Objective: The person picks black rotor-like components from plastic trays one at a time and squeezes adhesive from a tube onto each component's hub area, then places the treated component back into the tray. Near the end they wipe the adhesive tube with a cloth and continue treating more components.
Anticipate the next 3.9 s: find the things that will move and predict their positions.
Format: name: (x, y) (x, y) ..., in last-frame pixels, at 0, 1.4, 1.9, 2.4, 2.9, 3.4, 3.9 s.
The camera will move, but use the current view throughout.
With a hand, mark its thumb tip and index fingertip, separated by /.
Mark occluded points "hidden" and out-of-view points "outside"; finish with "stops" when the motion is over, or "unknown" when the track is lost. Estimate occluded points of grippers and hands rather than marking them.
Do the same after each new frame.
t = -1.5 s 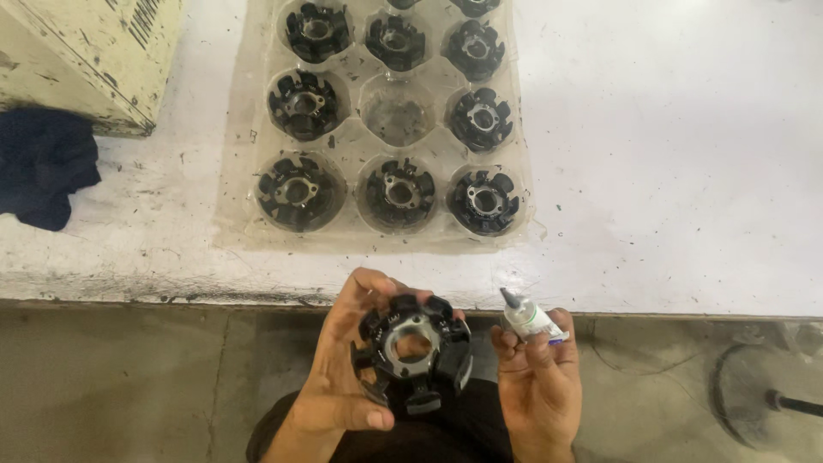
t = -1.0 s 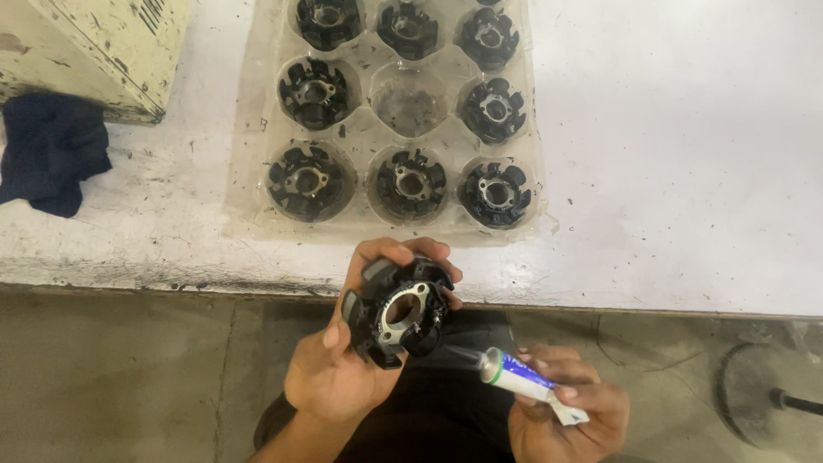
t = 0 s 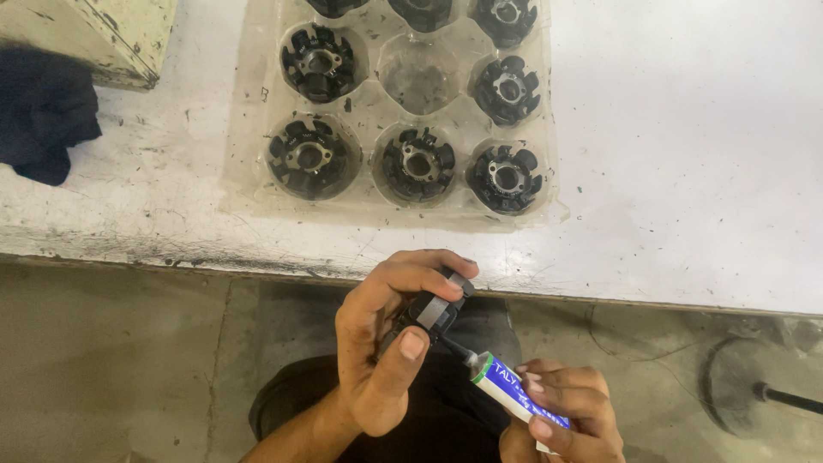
adhesive tube: (512, 391) (510, 376) (548, 377) (518, 376) (532, 353) (559, 325) (509, 363)
black rotor component: (426, 318) (416, 304) (390, 232) (416, 78) stops
black rotor component: (418, 165) (418, 165) (418, 165) (418, 165) (424, 161) (427, 309) (370, 295)
left hand: (420, 334)/(449, 288) (364, 280)/(413, 258) (319, 204)/(382, 191) (406, 37)/(422, 24) (427, 198)/(406, 171) (380, 302)/(403, 306) (347, 307)/(366, 235)
right hand: (502, 394)/(533, 412) (508, 379)/(547, 400) (543, 381)/(594, 399) (515, 383)/(556, 395) (534, 365)/(569, 367) (573, 338)/(586, 322) (513, 369)/(551, 366)

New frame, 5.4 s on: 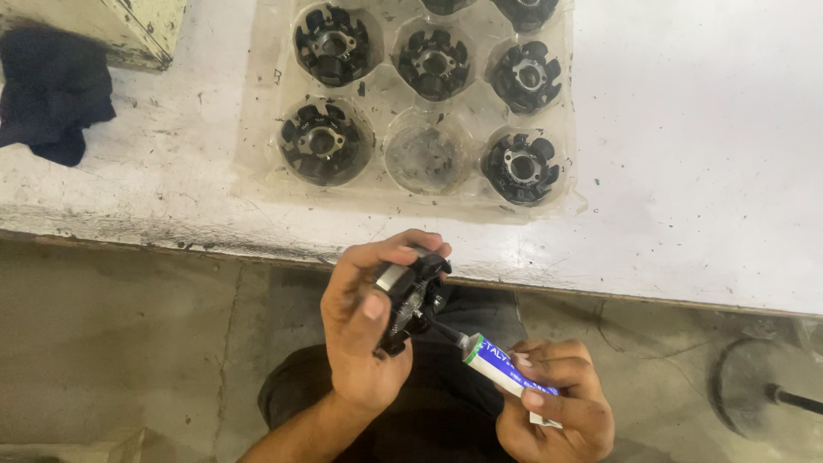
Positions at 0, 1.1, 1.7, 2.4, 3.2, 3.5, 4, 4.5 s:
adhesive tube: (502, 368) (509, 357) (546, 334) (538, 343) (538, 338) (507, 380) (499, 397) (491, 390)
black rotor component: (409, 302) (413, 293) (387, 175) (415, 137) stops
black rotor component: (522, 167) (522, 167) (522, 167) (520, 168) (413, 288) (394, 300) (412, 307) (414, 311)
left hand: (378, 294)/(409, 257) (365, 271)/(412, 250) (332, 143)/(380, 123) (504, 180)/(498, 157) (397, 338)/(375, 215) (370, 314)/(386, 245) (398, 327)/(417, 282) (414, 330)/(429, 281)
right hand: (508, 374)/(538, 385) (507, 355)/(549, 375) (543, 344)/(581, 352) (539, 360)/(570, 356) (547, 357)/(568, 339) (497, 391)/(539, 390) (496, 408)/(543, 425) (495, 403)/(515, 412)

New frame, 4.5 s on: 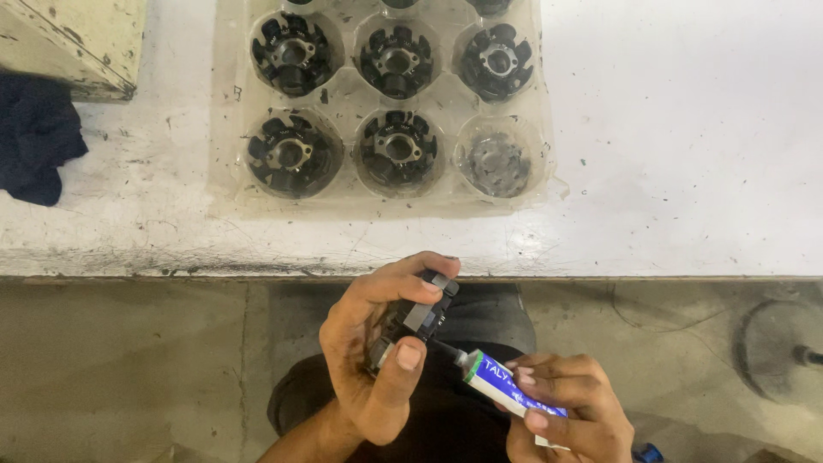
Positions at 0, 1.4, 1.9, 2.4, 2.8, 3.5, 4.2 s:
adhesive tube: (504, 387) (510, 363) (510, 365) (572, 375) (541, 365) (564, 356) (524, 285)
black rotor component: (414, 320) (403, 301) (404, 300) (410, 232) (486, 149) (488, 155) (488, 155)
black rotor component: (498, 60) (498, 60) (498, 60) (498, 60) (498, 60) (499, 64) (492, 305)
left hand: (415, 340)/(427, 288) (350, 279)/(404, 250) (352, 277)/(409, 252) (348, 205)/(408, 183) (499, 92)/(490, 108) (523, 75)/(473, 63) (483, 361)/(414, 244)
right hand: (510, 399)/(530, 408) (512, 375)/(537, 384) (511, 377)/(531, 386) (567, 381)/(619, 396) (538, 377)/(583, 382) (561, 367)/(604, 373) (543, 300)/(544, 279)

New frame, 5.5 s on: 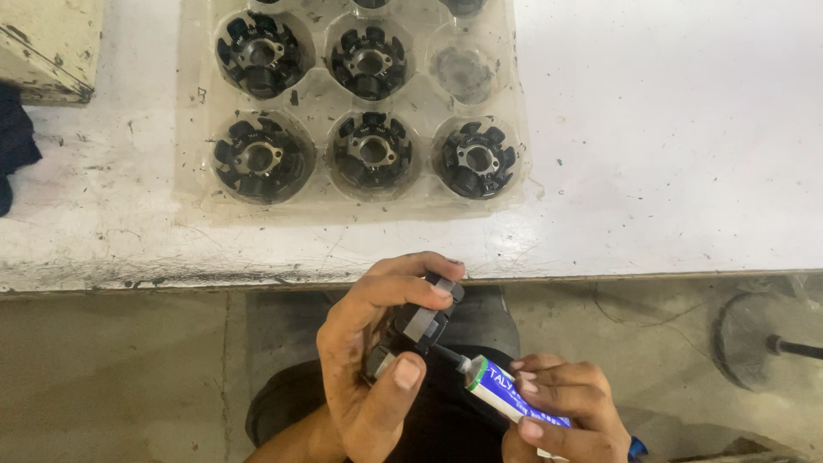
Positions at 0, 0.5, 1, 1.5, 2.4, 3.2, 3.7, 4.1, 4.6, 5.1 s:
adhesive tube: (505, 394) (509, 392) (525, 383) (505, 364) (547, 365) (501, 326) (512, 322) (486, 360) (481, 382) (482, 384)
black rotor component: (414, 322) (411, 316) (394, 301) (395, 297) (448, 49) (466, 62) stops
black rotor component: outside outside outside outside outside outside (328, 280) (365, 298) (381, 329) (384, 325)
left hand: (416, 353)/(436, 300) (406, 337)/(426, 284) (335, 284)/(388, 238) (341, 274)/(392, 242) outside outside (302, 332)/(307, 222) (326, 311)/(358, 237) (341, 354)/(388, 300) (348, 336)/(390, 295)
right hand: (507, 396)/(531, 417) (508, 397)/(532, 417) (516, 383)/(549, 404) (509, 370)/(529, 385) (542, 370)/(581, 384) (501, 332)/(526, 341) (512, 335)/(540, 335) (478, 363)/(513, 376) (484, 382)/(503, 399) (489, 386)/(499, 404)

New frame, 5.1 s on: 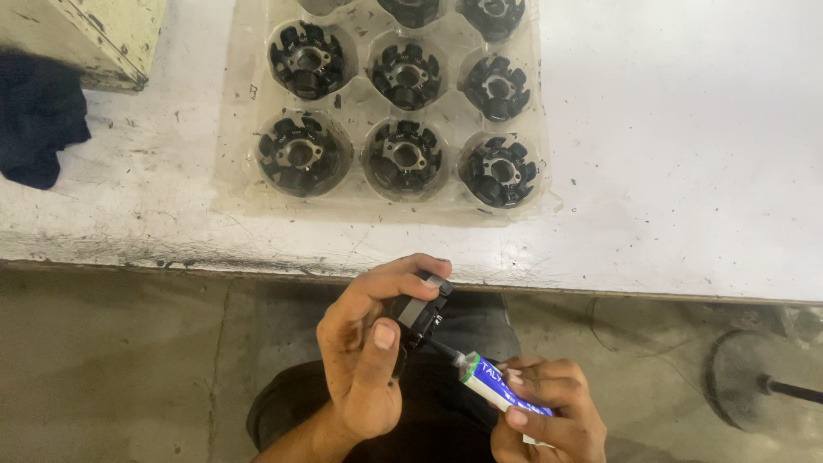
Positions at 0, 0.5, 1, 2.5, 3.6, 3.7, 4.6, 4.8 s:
adhesive tube: (496, 387) (504, 384) (510, 379) (521, 400) (457, 351) (459, 352) (495, 347) (486, 369)
black rotor component: (417, 318) (396, 316) (409, 315) (275, 150) outside stops
black rotor component: hidden hidden hidden hidden outside outside (384, 257) (414, 310)
left hand: (390, 322)/(425, 288) (343, 305)/(387, 266) (354, 289)/(401, 264) (224, 114)/(264, 109) outside outside (335, 272)/(378, 202) (385, 334)/(414, 266)
right hand: (502, 391)/(515, 406) (507, 389)/(525, 402) (514, 385)/(533, 396) (511, 403)/(545, 420) (476, 363)/(483, 358) (487, 365)/(493, 361) (494, 354)/(526, 358) (484, 374)/(519, 389)

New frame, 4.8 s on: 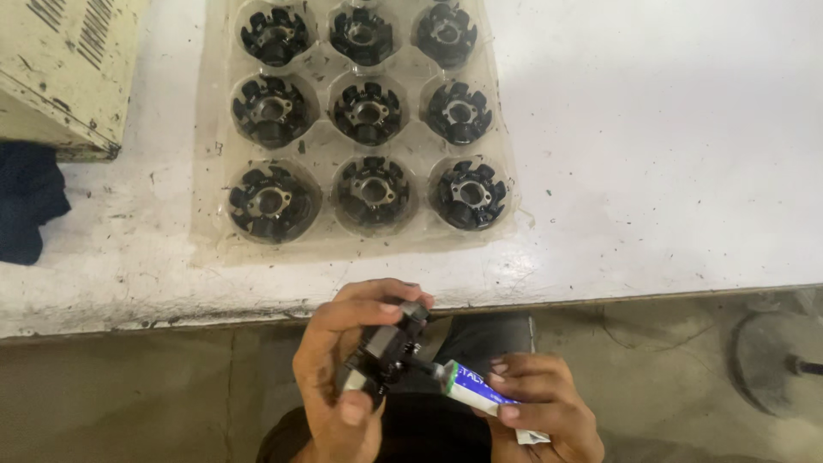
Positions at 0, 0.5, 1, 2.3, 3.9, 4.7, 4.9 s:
adhesive tube: (481, 392) (492, 420) (496, 418) (510, 409) (477, 382) (508, 384) (499, 386)
black rotor component: (387, 350) (388, 382) (376, 374) (385, 341) outside outside outside
black rotor component: (361, 35) (361, 35) (361, 35) (361, 35) (361, 35) (352, 318) (345, 309)
left hand: (357, 379)/(388, 302) (384, 387)/(408, 331) (373, 368)/(400, 320) (350, 324)/(390, 295) (333, 20)/(320, 11) (286, 298)/(350, 260) (288, 326)/(334, 252)
right hand: (480, 397)/(514, 410) (498, 422)/(514, 439) (503, 420)/(516, 437) (513, 415)/(530, 425) (500, 396)/(507, 390) (510, 399)/(539, 396) (507, 402)/(531, 398)

